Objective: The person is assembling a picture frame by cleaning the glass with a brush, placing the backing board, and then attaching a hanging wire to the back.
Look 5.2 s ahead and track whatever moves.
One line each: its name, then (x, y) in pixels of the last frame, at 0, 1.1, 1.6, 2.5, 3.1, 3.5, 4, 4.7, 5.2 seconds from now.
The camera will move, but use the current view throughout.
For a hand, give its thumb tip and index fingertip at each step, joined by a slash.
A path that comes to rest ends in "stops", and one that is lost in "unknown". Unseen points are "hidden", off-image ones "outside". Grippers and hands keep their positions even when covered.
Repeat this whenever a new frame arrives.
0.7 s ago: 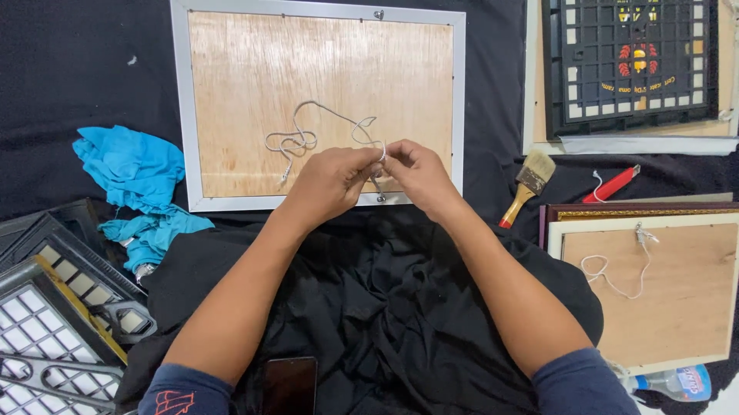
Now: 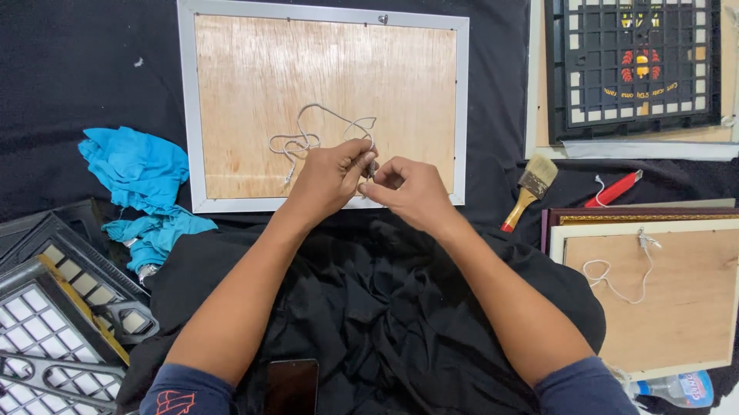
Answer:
left hand: (367, 155)/(378, 155) (367, 153)/(380, 153) (358, 145)/(370, 148) (360, 143)/(370, 142) (358, 140)/(368, 142) (369, 143)/(379, 145) stops
right hand: (368, 189)/(378, 187) (364, 190)/(368, 180) (384, 179)/(379, 175) (389, 172)/(382, 167) (387, 171)/(384, 168) (389, 173)/(388, 164) (394, 168)/(387, 166) (393, 170)/(391, 167) (393, 168)/(394, 163)

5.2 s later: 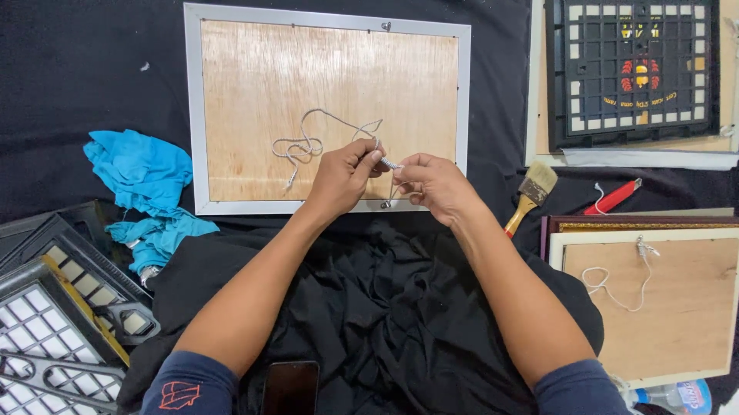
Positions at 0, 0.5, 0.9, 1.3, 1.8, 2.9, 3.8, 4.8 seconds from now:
white hanging cord: (346, 123) (344, 126) (344, 125) (346, 125) (345, 123) (305, 104) (289, 148) (289, 148)
white picture frame with plywood backing: (329, 112) (329, 112) (329, 112) (329, 112) (329, 112) (329, 112) (333, 96) (331, 90)
left hand: (377, 150)/(386, 152) (372, 151)/(382, 154) (373, 150)/(383, 152) (388, 161)/(392, 161) (382, 158)/(383, 162) (282, 78)/(296, 77) (239, 136)/(239, 127) (236, 116)/(233, 114)
right hand: (396, 174)/(397, 169) (398, 178)/(398, 175) (404, 170)/(400, 175) (399, 168)/(397, 175) (384, 168)/(381, 170) (399, 181)/(395, 186) (451, 157)/(474, 144) (424, 147)/(451, 135)

